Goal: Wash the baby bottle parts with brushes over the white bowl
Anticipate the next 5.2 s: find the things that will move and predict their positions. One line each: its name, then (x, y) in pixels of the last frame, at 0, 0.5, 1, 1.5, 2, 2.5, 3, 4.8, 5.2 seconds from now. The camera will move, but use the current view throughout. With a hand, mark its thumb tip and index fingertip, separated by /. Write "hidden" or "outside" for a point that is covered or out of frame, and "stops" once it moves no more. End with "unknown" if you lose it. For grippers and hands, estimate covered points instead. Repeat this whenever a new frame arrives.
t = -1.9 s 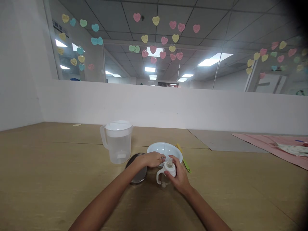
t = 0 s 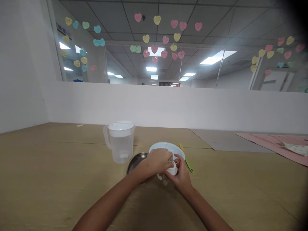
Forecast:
white screw collar ring: (172, 168) (172, 168) (172, 168) (170, 153) (176, 157) (182, 164) (182, 170) (179, 160) (179, 159)
clear silicone nipple: hidden hidden hidden (169, 148) (176, 153) (181, 161) (181, 166) hidden hidden
left hand: (174, 164)/(169, 165) (175, 162)/(170, 161) (174, 159)/(167, 162) (170, 145)/(166, 148) (173, 150)/(177, 152) (180, 163)/(185, 160) (184, 160)/(190, 159) (182, 167)/(180, 167) (174, 171)/(178, 168)
right hand: (165, 170)/(174, 156) (165, 170)/(173, 156) (165, 170)/(172, 154) (166, 170)/(168, 162) (172, 167)/(174, 161) (177, 165)/(183, 155) (176, 168)/(184, 160) (176, 160)/(178, 158) (176, 160)/(178, 158)

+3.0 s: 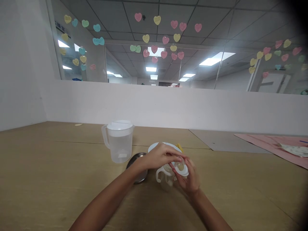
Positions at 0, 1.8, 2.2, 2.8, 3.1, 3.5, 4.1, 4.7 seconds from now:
white screw collar ring: (181, 169) (178, 159) stops
weighted straw with round disc: (169, 177) (169, 177) (169, 175) (169, 175) (169, 175) (169, 173) (167, 158) (167, 152)
left hand: (183, 160)/(189, 159) (181, 167)/(178, 167) (172, 171)/(177, 168) (172, 171)/(175, 169) (171, 172)/(176, 170) (172, 171)/(174, 167) (174, 158)/(174, 151) (171, 145)/(172, 141)
right hand: (175, 168)/(183, 160) (175, 160)/(177, 158) stops

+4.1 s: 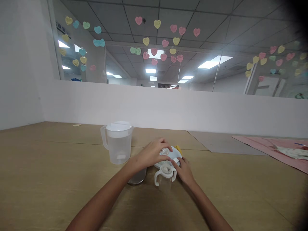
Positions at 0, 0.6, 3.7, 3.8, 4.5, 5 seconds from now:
translucent pitcher with white lid: (119, 142) (119, 142) hidden (127, 138) (134, 131) (134, 132)
left hand: (172, 159)/(173, 152) (169, 146)/(171, 143) unknown

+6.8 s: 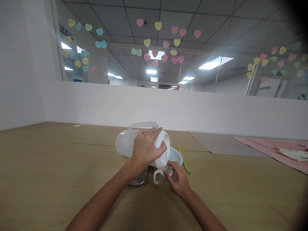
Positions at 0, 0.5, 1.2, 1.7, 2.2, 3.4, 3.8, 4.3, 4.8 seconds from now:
translucent pitcher with white lid: (142, 146) (143, 148) (144, 148) (144, 148) (144, 148) (132, 139) (125, 142) (123, 143) hidden
left hand: (161, 141)/(163, 129) (162, 145)/(165, 137) (164, 146)/(167, 137) (165, 147)/(168, 137) (165, 148)/(168, 137) (127, 120)/(124, 115) (122, 123)/(120, 120) (117, 123)/(115, 122) unknown
right hand: (166, 172)/(166, 163) (166, 172)/(165, 166) (167, 171)/(164, 167) (167, 172)/(165, 165) (167, 171)/(165, 166) (166, 171)/(165, 164) (166, 171)/(165, 164) (166, 171)/(165, 164) (181, 162)/(178, 157)

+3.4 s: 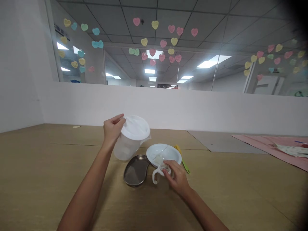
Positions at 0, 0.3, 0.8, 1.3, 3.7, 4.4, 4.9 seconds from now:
translucent pitcher with white lid: (130, 139) (123, 142) (122, 143) hidden (119, 145) stops
yellow sponge brush with green handle: (182, 160) (182, 160) (182, 160) (182, 160) (198, 149) (177, 151) (180, 150)
weighted straw with round disc: (164, 153) (164, 153) (164, 153) (164, 153) (163, 149) (164, 144) (163, 140)
left hand: (124, 120)/(122, 115) (120, 123)/(117, 120) (115, 124)/(113, 123) unknown
right hand: (165, 170)/(163, 164) (165, 171)/(163, 164) (165, 170)/(163, 163) (180, 161)/(177, 156) (187, 158)/(192, 152) (184, 164)/(180, 156) (186, 163)/(182, 154)

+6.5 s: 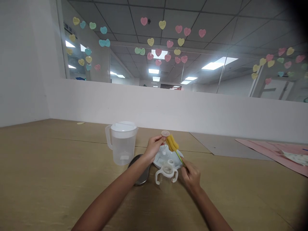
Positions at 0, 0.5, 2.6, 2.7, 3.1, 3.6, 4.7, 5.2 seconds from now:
yellow sponge brush with green handle: (178, 155) (179, 155) (180, 154) (180, 154) (180, 154) (180, 154) (178, 154) (173, 158)
clear silicone nipple: hidden hidden hidden hidden hidden (164, 160) (164, 140) (163, 142)
weighted straw with round disc: (165, 141) (162, 138) (161, 154) hidden hidden hidden hidden hidden
left hand: (168, 136)/(169, 137) (164, 134)/(165, 134) (161, 157)/(161, 156) (164, 162)/(163, 162) (167, 162)/(167, 163) (164, 164)/(165, 164) (163, 145)/(165, 135) (167, 145)/(164, 140)

